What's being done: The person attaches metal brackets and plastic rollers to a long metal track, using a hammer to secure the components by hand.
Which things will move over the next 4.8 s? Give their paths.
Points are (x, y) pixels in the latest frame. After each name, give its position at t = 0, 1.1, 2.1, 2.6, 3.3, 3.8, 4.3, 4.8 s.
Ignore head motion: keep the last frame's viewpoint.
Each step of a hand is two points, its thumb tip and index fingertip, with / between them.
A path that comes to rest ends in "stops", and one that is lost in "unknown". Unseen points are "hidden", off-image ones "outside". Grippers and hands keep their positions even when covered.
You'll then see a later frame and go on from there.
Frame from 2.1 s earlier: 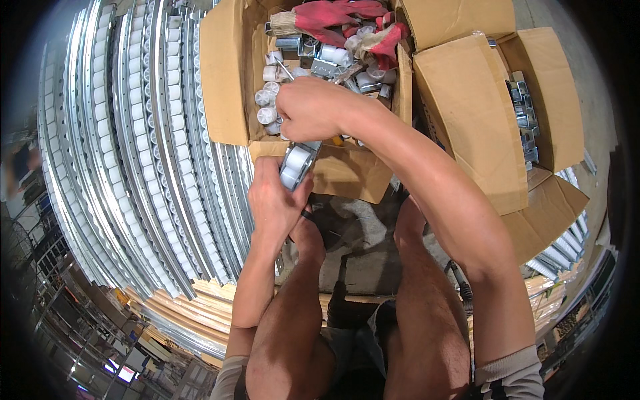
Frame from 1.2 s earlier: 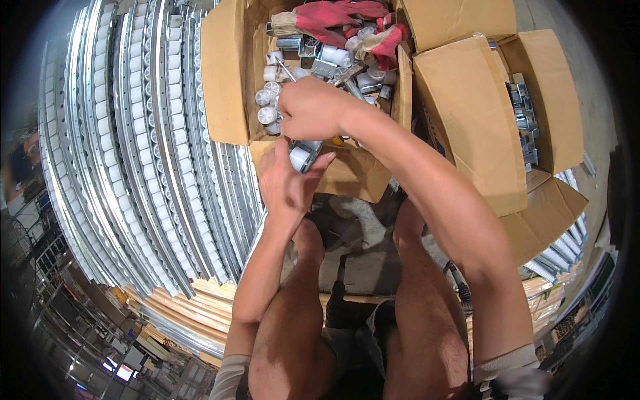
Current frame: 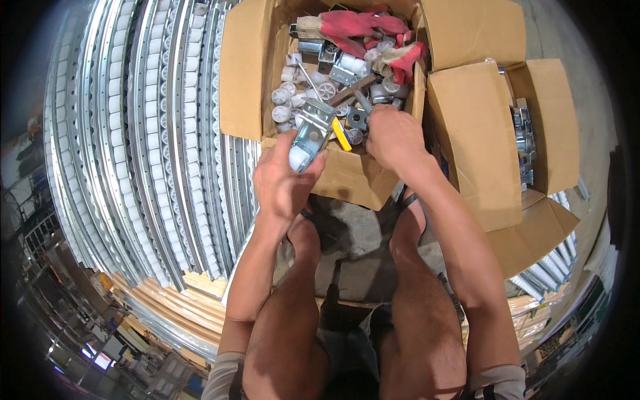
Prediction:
metal roller track with end bracket: (298, 160) (294, 157) (301, 167) (307, 171) (276, 217) (269, 218) (272, 211) (274, 209)
metal-handled hammer: (367, 106) (405, 76) (346, 109) (344, 110) (381, 114) (418, 107) (421, 103) (409, 122)
left hand: (321, 157)/(294, 135) (319, 156)/(292, 133) (328, 170)/(301, 142) (342, 171)/(306, 145) (337, 173)/(311, 141) (333, 172)/(305, 141) (331, 170)/(303, 138) (329, 167)/(305, 138)
right hand: (377, 128)/(382, 121) (405, 86)/(397, 83) (302, 115)/(322, 105) (314, 123)/(333, 113) (371, 85)/(369, 103) (425, 109)/(417, 105) (410, 126)/(412, 111) (415, 128)/(412, 114)

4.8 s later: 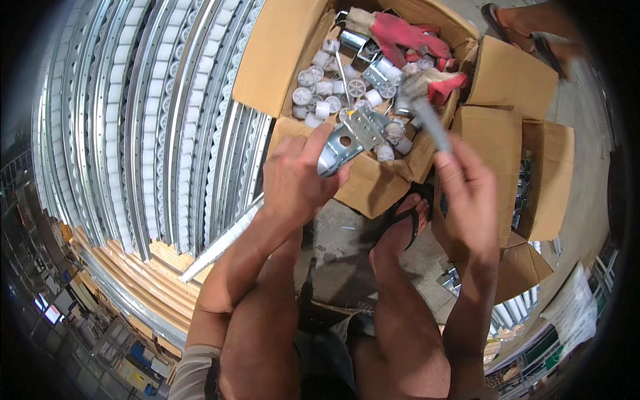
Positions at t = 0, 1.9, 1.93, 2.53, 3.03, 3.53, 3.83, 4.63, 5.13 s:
metal roller track with end bracket: (275, 195) (265, 190) (266, 191) (260, 194) (257, 210) (259, 213) (257, 213) (246, 188) (243, 189)
metal-handled hammer: (442, 145) (441, 145) (439, 148) (480, 146) (440, 160) (433, 168) (476, 152) (450, 159) (422, 159)
left hand: (342, 164)/(328, 128) (337, 157)/(316, 129) (338, 160)/(316, 130) (274, 204)/(258, 192) (268, 217)/(253, 203) (269, 225)/(254, 206) (267, 234)/(256, 210) (228, 185)/(250, 196) (230, 189)/(250, 198)
right hand: (445, 152)/(441, 137) (431, 149)/(429, 143) (429, 153)/(426, 148) (482, 151)/(463, 162) (450, 162)/(441, 176) (440, 174)/(433, 184) (482, 165)/(462, 174) (462, 178)/(434, 201) (442, 167)/(418, 189)

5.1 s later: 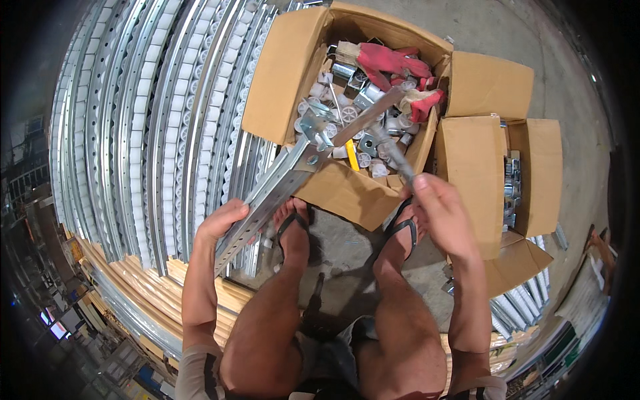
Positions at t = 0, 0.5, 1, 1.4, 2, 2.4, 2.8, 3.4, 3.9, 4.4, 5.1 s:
metal roller track with end bracket: (255, 208) (257, 209) (257, 209) (261, 214) (268, 213) (268, 205) (267, 209) (268, 210) (266, 212) (267, 211) (274, 211)
metal-handled hammer: (405, 170) (407, 174) (477, 149) (425, 158) (395, 181) (433, 154) (403, 177) (400, 185) (393, 192) (391, 198) (429, 130)
left hand: (245, 207)/(262, 216) (246, 211)/(258, 225) (248, 210)/(255, 228) (263, 217)/(258, 227) (270, 218)/(260, 219) (270, 211)/(264, 211) (271, 214)/(264, 213) (270, 219)/(261, 216) (270, 216)/(265, 214) (272, 216)/(263, 214) (292, 216)/(267, 213)
right hand: (421, 175)/(404, 197) (418, 180)/(407, 203) (468, 155)/(456, 178) (419, 168)/(426, 178) (395, 193)/(409, 200) (428, 164)/(426, 180) (401, 189)/(409, 196) (399, 198)/(402, 208) (397, 198)/(403, 211) (394, 202)/(403, 210) (426, 144)/(435, 148)

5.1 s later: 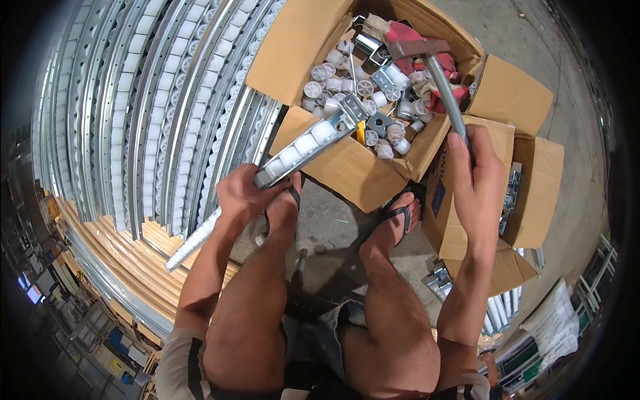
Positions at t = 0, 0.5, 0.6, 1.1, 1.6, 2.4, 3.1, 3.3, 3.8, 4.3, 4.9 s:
metal roller track with end bracket: (266, 177) (272, 177) (275, 177) (275, 187) (278, 191) (284, 187) (285, 181) (286, 183) (290, 179) (286, 180) (287, 183)
metal-handled hammer: (457, 122) (414, 153) (427, 155) (436, 159) (473, 148) (413, 175) (412, 170) (451, 146) (412, 167) (432, 150) (433, 157)
left hand: (285, 185)/(259, 179) (293, 183)/(266, 175) (293, 184)/(265, 176) (294, 195)/(272, 175) (291, 201)/(274, 175) (303, 195)/(282, 172) (303, 188)/(281, 172) (306, 188)/(286, 171) stops
right hand: (453, 135)/(458, 141) (412, 164)/(424, 169) (420, 163)/(425, 167) (438, 169)/(435, 182) (450, 165)/(447, 177) (422, 183)/(426, 195) (426, 172)/(428, 187) (455, 154)/(453, 173) (425, 169)/(426, 181) (440, 154)/(436, 170) (443, 165)/(437, 177)

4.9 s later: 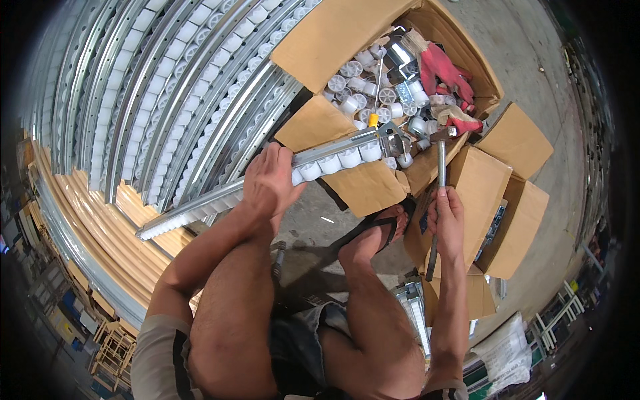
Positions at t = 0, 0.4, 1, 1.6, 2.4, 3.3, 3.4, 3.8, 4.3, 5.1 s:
metal roller track with end bracket: (285, 172) (287, 172) (286, 172) (252, 183) (207, 190) (182, 199) (190, 189) (181, 205) (178, 201) (188, 202)
metal-handled hammer: (442, 180) (442, 179) (437, 181) (433, 179) hidden (412, 262) (412, 262) (406, 165) (407, 200) (421, 190)
left hand: (300, 180)/(290, 159) (299, 178)/(289, 156) (300, 176)/(287, 155) (262, 200)/(243, 160) (234, 201)/(220, 177) (172, 242)/(156, 216) (173, 242)/(159, 220) (167, 252)/(143, 234) (172, 248)/(149, 235) (180, 248)/(157, 231)
right hand: (442, 188)/(433, 197) (438, 187)/(429, 195) (437, 186)/(432, 198) (433, 193)/(440, 183) (473, 314)/(474, 302) (452, 335)/(454, 322) (451, 304)/(454, 294) (408, 177)/(413, 172) (405, 244)/(409, 241) (419, 261)/(420, 251)

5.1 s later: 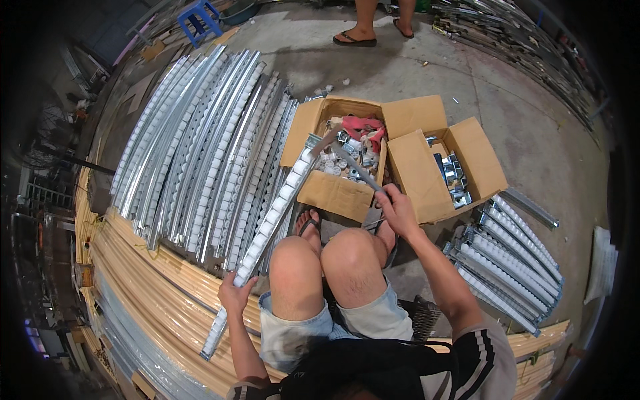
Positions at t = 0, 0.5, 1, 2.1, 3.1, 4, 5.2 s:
metal roller track with end bracket: (257, 247) (249, 249) (247, 252) (257, 148) (532, 286) (504, 283) (504, 283)
metal-handled hammer: (362, 172) (374, 184) stops
yellow utility knife: hidden hidden (338, 234) hidden hidden hidden (371, 270)
left hand: (254, 279)/(237, 274) (255, 289)/(247, 282) (250, 290)/(242, 285) (240, 196)/(217, 181) (321, 115)/(318, 99) (358, 207)/(354, 205) (228, 257)/(234, 260)
right hand: (377, 194)/(381, 195) (356, 211)/(357, 203) (352, 231)/(355, 229) (335, 204)/(337, 203) (528, 269)/(523, 272) (490, 281)/(487, 284) outside/(290, 394)

